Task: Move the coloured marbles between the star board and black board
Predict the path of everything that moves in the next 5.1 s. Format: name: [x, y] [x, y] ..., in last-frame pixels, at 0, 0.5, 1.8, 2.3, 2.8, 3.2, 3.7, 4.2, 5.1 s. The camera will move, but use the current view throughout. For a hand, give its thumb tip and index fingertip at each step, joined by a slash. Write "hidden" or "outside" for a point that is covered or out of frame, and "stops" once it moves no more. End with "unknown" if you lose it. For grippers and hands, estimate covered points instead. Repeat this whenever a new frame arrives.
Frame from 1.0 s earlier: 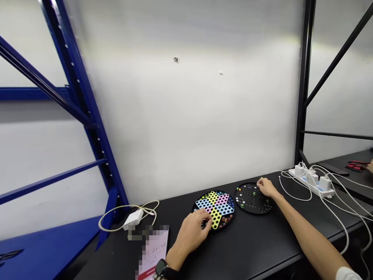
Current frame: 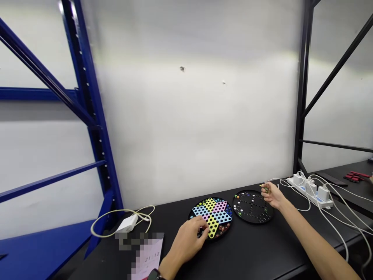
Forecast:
round board with coloured star: [210, 217] [210, 217] [211, 218] [210, 219] [209, 220] [210, 226] stops
round black board with printed white face: [254, 207] [254, 207] [254, 207] [254, 207] [254, 207] [254, 207] [254, 207] [254, 207] [242, 193]
left hand: [207, 228]/[207, 233] [209, 229]/[209, 235] [209, 230]/[210, 237] [210, 232]/[211, 238] [195, 215]/[195, 222] [186, 213]/[187, 218] [189, 215]/[191, 220] [190, 214]/[191, 219] [194, 223]/[196, 219]
right hand: [264, 183]/[263, 187] [264, 209]/[267, 209] [238, 191]/[239, 194] [238, 201]/[235, 197] [218, 194]/[221, 199] [191, 221]/[190, 217] [188, 222]/[187, 217] [187, 218]/[187, 218] [247, 197]/[248, 200]

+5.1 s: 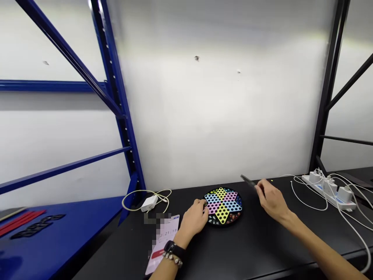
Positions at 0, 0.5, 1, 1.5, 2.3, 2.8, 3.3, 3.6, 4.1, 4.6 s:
round black board with printed white face: [253, 185] [220, 202] [226, 204] [224, 205] [224, 206] [225, 206] [236, 179] [263, 179] [263, 195] [262, 195]
left hand: [206, 207]/[207, 204] [204, 196]/[202, 191] [222, 207]/[212, 195] [233, 213]/[219, 198] [229, 212]/[218, 197] [222, 207]/[213, 195] [214, 195]/[212, 184] [220, 200]/[218, 189] [221, 201]/[218, 191] [235, 230]/[231, 202]
right hand: [258, 188]/[259, 192] [232, 181]/[232, 186] [229, 192]/[231, 189] [225, 200]/[229, 188] [227, 201]/[230, 190] [230, 196]/[233, 186] [253, 170]/[253, 169] [253, 178]/[251, 172] [247, 195]/[243, 194] [236, 200]/[241, 199]

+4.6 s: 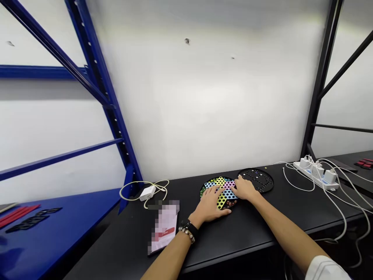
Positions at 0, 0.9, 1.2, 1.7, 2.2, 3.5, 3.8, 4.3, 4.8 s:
left hand: [230, 212]/[226, 188] [231, 211]/[226, 191] [231, 211]/[227, 191] [230, 210]/[227, 191] [231, 210]/[227, 192] [230, 210]/[227, 192] [230, 210]/[227, 193] [227, 220]/[228, 197] [232, 218]/[230, 201]
right hand: [231, 186]/[235, 185] [233, 186]/[234, 191] [232, 186]/[235, 190] [240, 171]/[241, 182] [242, 177]/[244, 181] [238, 187]/[236, 184] [240, 180]/[241, 180] [236, 181]/[233, 180] [228, 184]/[229, 183]

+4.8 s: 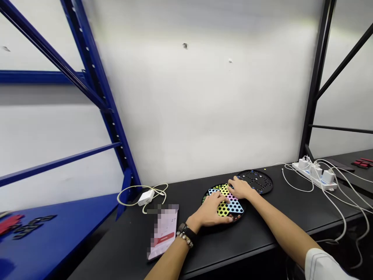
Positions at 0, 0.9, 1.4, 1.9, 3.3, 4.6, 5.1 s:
left hand: [233, 221]/[230, 204] [232, 215]/[231, 205] [232, 215]/[230, 205] [230, 217]/[230, 205] [223, 206]/[223, 208] stops
right hand: [228, 186]/[229, 186] [228, 185]/[235, 192] [233, 177]/[237, 186] [233, 178]/[232, 181] [222, 186]/[225, 191] [229, 189]/[232, 195] [241, 176]/[244, 182]

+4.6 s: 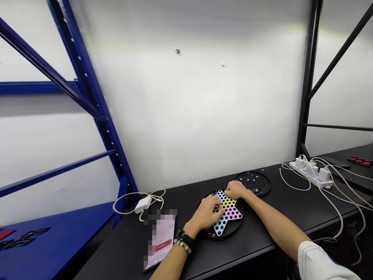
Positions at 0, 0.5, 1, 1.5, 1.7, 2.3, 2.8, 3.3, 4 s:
left hand: [223, 209]/[220, 213] [224, 208]/[220, 212] [224, 209]/[221, 211] [224, 209]/[222, 208] [224, 209]/[219, 199] [220, 208]/[220, 198] [212, 204]/[214, 198] stops
right hand: [227, 192]/[230, 197] [239, 178]/[242, 184] [224, 190]/[229, 195] [234, 175]/[239, 184] [241, 174]/[243, 179] [225, 191]/[222, 194] [227, 186]/[223, 188] [220, 190]/[221, 191] [223, 189]/[227, 195]

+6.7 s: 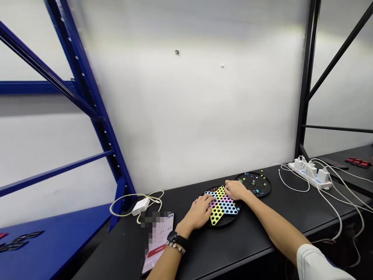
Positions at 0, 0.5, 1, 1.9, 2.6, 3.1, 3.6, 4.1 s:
round board with coloured star: [220, 205] [220, 205] [220, 205] [220, 205] [220, 205] [220, 205] [220, 206] [212, 211]
left hand: [210, 207]/[217, 200] [210, 207]/[217, 201] [210, 208]/[217, 201] [210, 208]/[217, 201] [210, 208]/[217, 200] [214, 211]/[218, 200] [209, 214]/[220, 202] [205, 205]/[209, 199]
right hand: [226, 188]/[228, 193] [226, 189]/[229, 193] [233, 176]/[234, 184] [236, 208]/[236, 205] [251, 182]/[251, 183] [239, 175]/[238, 178] [221, 195]/[220, 194] [224, 190]/[227, 198]

